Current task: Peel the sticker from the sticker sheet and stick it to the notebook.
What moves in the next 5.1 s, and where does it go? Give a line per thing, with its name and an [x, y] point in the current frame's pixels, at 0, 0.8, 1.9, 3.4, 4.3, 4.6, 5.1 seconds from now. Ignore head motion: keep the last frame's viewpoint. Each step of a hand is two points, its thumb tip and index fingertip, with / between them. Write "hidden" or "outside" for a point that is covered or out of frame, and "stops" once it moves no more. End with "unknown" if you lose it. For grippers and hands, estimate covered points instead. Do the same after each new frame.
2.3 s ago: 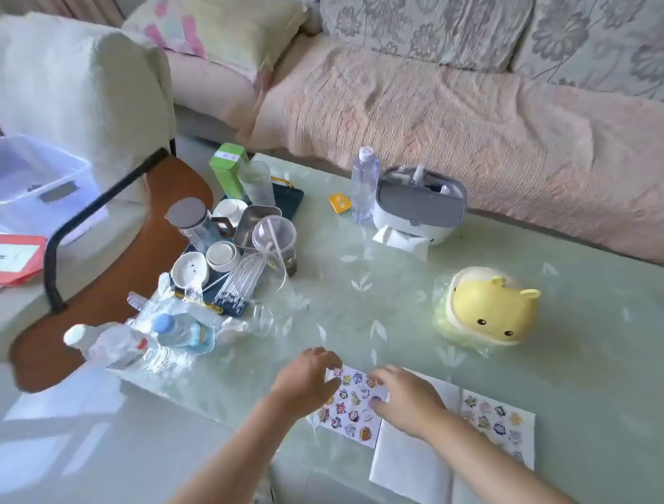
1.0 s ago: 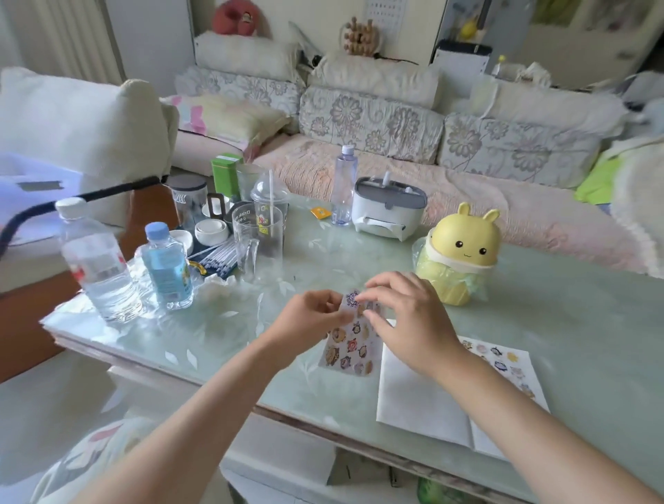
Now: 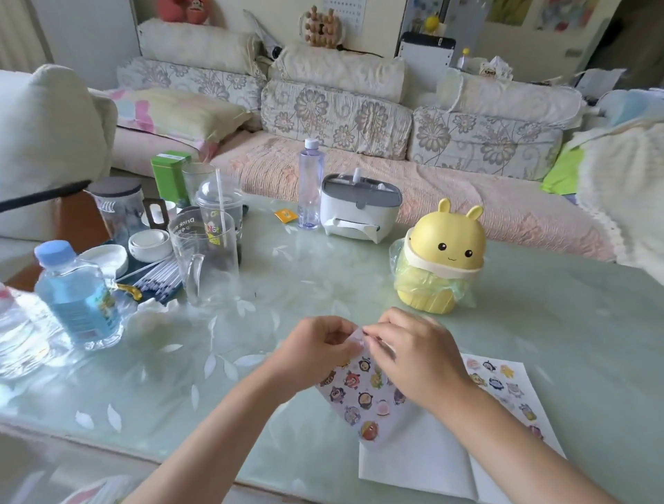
cartoon sticker sheet: [363, 389] [375, 357] [351, 388] [341, 383] [294, 367] stops
purple cartoon sticker: hidden [369, 311] [348, 333] [353, 331] [350, 323] [354, 331] [359, 329]
left hand: [362, 343]/[365, 344] [362, 316]/[365, 304] [338, 316]/[341, 321] [338, 325]/[341, 328] [345, 325]/[346, 330] [349, 332]/[349, 337] [356, 325]/[357, 334]
right hand: [366, 335]/[361, 328] [376, 313]/[367, 316] [356, 326]/[358, 341] [357, 330]/[355, 320] [360, 321]/[353, 322] [363, 323]/[361, 329] [364, 326]/[367, 330]

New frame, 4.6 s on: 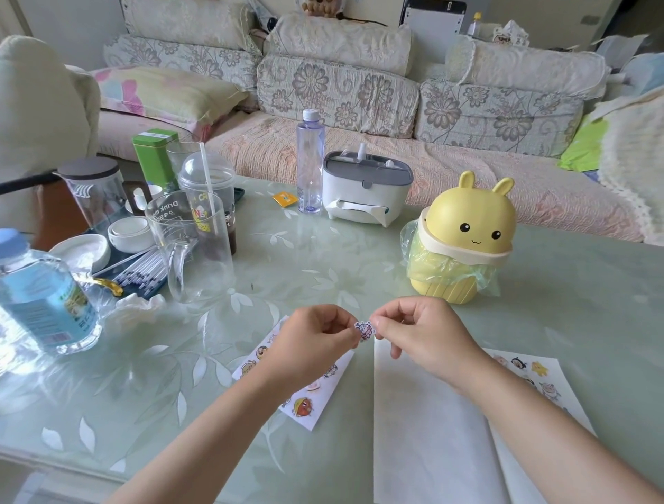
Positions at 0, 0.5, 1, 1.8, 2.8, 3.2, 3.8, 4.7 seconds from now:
purple cartoon sticker: [364, 329] [370, 326] [364, 322] [366, 319] [371, 324] [368, 317] stops
left hand: [358, 330]/[358, 336] [367, 322]/[367, 333] [357, 317]/[361, 326] [361, 313]/[364, 326] [364, 317]/[367, 329] [360, 310]/[364, 322] [365, 311]/[366, 323] [366, 308]/[369, 317]
right hand: [374, 319]/[372, 327] [376, 323]/[380, 328] [369, 315]/[367, 325] [376, 313]/[367, 326] [377, 318]/[373, 336] [376, 308]/[370, 322] stops

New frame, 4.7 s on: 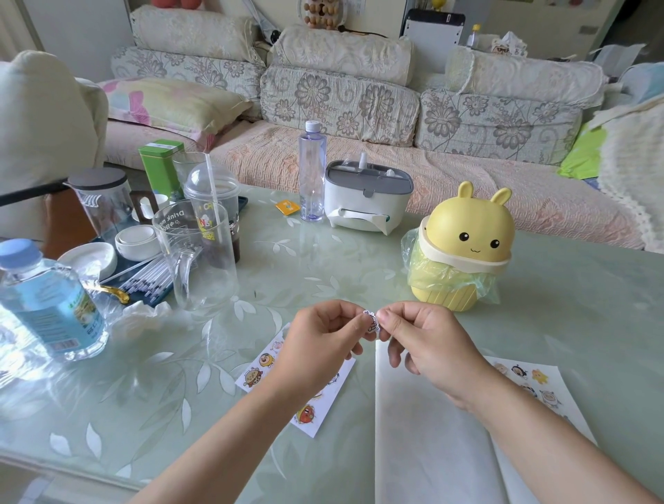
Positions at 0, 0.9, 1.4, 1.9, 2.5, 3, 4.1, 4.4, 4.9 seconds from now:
purple cartoon sticker: [372, 322] [374, 325] [370, 324] [390, 330] [399, 315] [398, 331] [392, 352] stops
small sticker backing paper: hidden [377, 327] [389, 332] [393, 389] stops
left hand: [367, 316]/[370, 325] [364, 319]/[370, 335] [366, 319]/[360, 332] [392, 333]/[387, 343] [398, 318]/[402, 333] [387, 329]/[390, 343] [394, 370]/[388, 332] [391, 372]/[395, 336] [401, 375]/[394, 354]
right hand: [379, 312]/[374, 330] [381, 315]/[376, 330] [395, 328]/[399, 336] [397, 353]/[406, 329] [413, 317]/[408, 318] [412, 316]/[411, 326] [390, 346]/[399, 355] [392, 348]/[407, 335] [420, 385]/[404, 363]

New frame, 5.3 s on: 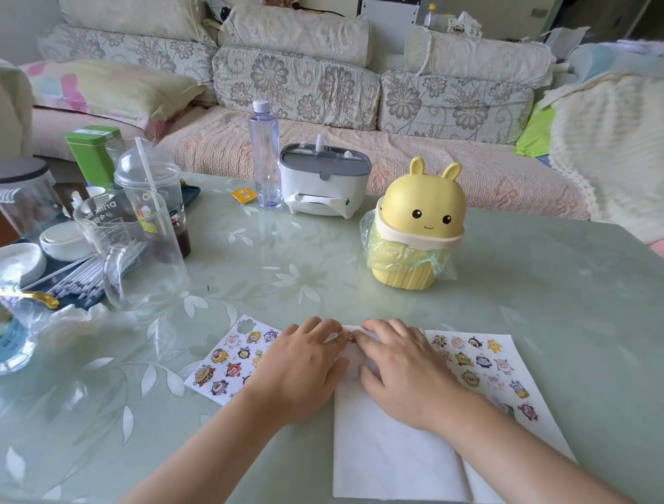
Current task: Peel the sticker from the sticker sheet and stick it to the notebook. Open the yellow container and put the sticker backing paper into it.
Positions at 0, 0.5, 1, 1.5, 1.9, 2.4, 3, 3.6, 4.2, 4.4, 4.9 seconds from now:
cartoon sticker sheet: [245, 372] [245, 372] [245, 372] [245, 372] [245, 372] [245, 372] [245, 372] [245, 372] [279, 366] [289, 355] [288, 332]
small sticker backing paper: [351, 374] [351, 374] [351, 374] [351, 374] [351, 374] [351, 374] [351, 374] [351, 374] [347, 376] [380, 271] [405, 217]
yellow bunny container lid: [424, 204] [424, 204] [424, 204] [424, 204] [424, 204] [424, 204] [424, 190] stops
left hand: [344, 356]/[345, 340] [363, 360]/[349, 332] [361, 365]/[347, 336] [353, 356]/[351, 347] [360, 364]/[349, 340] [348, 313]/[350, 296] [423, 232]/[395, 202] [330, 299]/[332, 280] [303, 357]/[291, 307] [312, 349]/[279, 319] [260, 298]/[277, 271]
right hand: [362, 362]/[355, 340] [364, 366]/[355, 333] [364, 367]/[358, 335] [372, 365]/[359, 336] [371, 364]/[360, 337] [425, 294]/[411, 270] [439, 222]/[445, 185] [369, 329]/[359, 315] [343, 376]/[352, 373] [386, 275]/[389, 278] [418, 215]/[410, 210]

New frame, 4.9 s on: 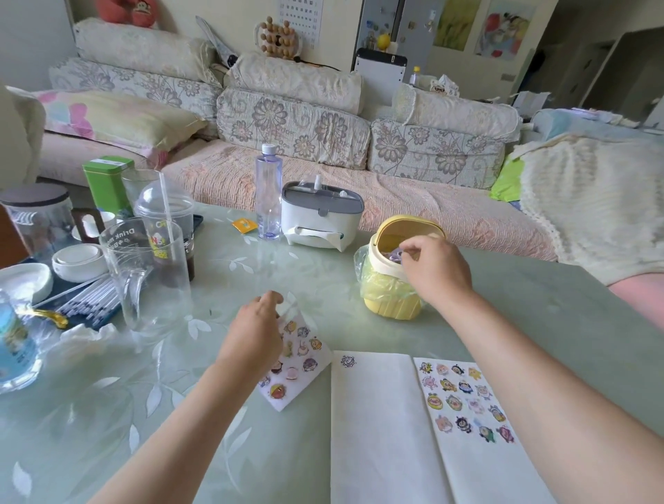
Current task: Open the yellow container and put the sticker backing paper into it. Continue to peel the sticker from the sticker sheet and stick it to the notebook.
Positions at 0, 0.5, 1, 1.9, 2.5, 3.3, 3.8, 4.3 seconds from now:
cartoon sticker sheet: [289, 355] [332, 340] [360, 332] [380, 357] [355, 390] [327, 387] [334, 387] [288, 363]
yellow cartoon sticker: hidden hidden [348, 305] [369, 320] [338, 342] [350, 347] [357, 351] [368, 351]
left hand: [263, 322]/[279, 297] [319, 312]/[323, 317] [342, 318]/[349, 320] [363, 325]/[368, 328] [327, 340]/[331, 336] [345, 348]/[350, 347] [349, 344]/[355, 332] [307, 345]/[319, 337]
right hand: [407, 252]/[401, 247] [344, 302]/[339, 284] [370, 322]/[365, 302] [375, 319]/[375, 322] [347, 351]/[346, 353] [357, 351]/[351, 343] [357, 346]/[356, 348] [369, 345]/[370, 342]

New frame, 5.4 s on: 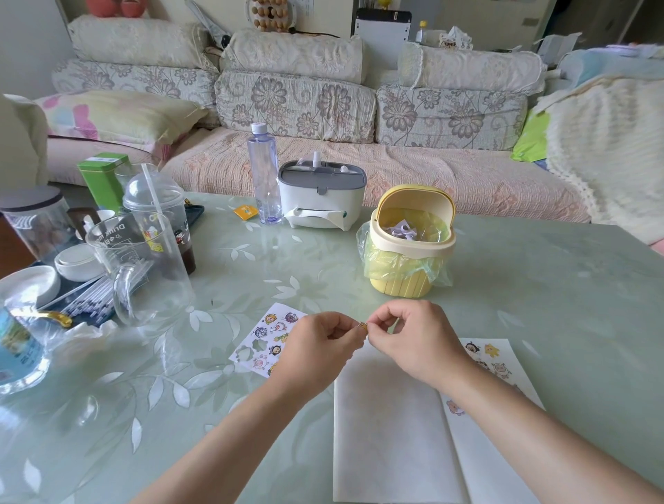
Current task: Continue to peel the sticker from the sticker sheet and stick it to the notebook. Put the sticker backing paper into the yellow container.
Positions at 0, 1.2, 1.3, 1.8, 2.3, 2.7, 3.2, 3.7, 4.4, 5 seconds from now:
yellow cartoon sticker: [366, 326] [356, 313] [357, 315] [361, 317] [359, 313] [361, 315] [358, 310] [365, 313] [382, 305] [368, 288]
small sticker backing paper: hidden hidden hidden hidden hidden hidden hidden hidden [385, 307] [395, 271]
left hand: [362, 328]/[364, 340] [353, 316]/[354, 331] [356, 318]/[355, 333] [362, 318]/[361, 335] [356, 314]/[357, 329] [361, 317]/[360, 333] [357, 311]/[356, 317] [359, 314]/[363, 319] [379, 302]/[379, 314] [358, 288]/[362, 296]
right hand: [369, 327]/[370, 334] [366, 310]/[358, 321] [365, 311]/[360, 322] [369, 314]/[369, 329] [369, 309]/[364, 319] [369, 314]/[367, 330] [368, 305]/[363, 319] [370, 313]/[365, 320] [387, 298]/[382, 308] [404, 267]/[400, 273]

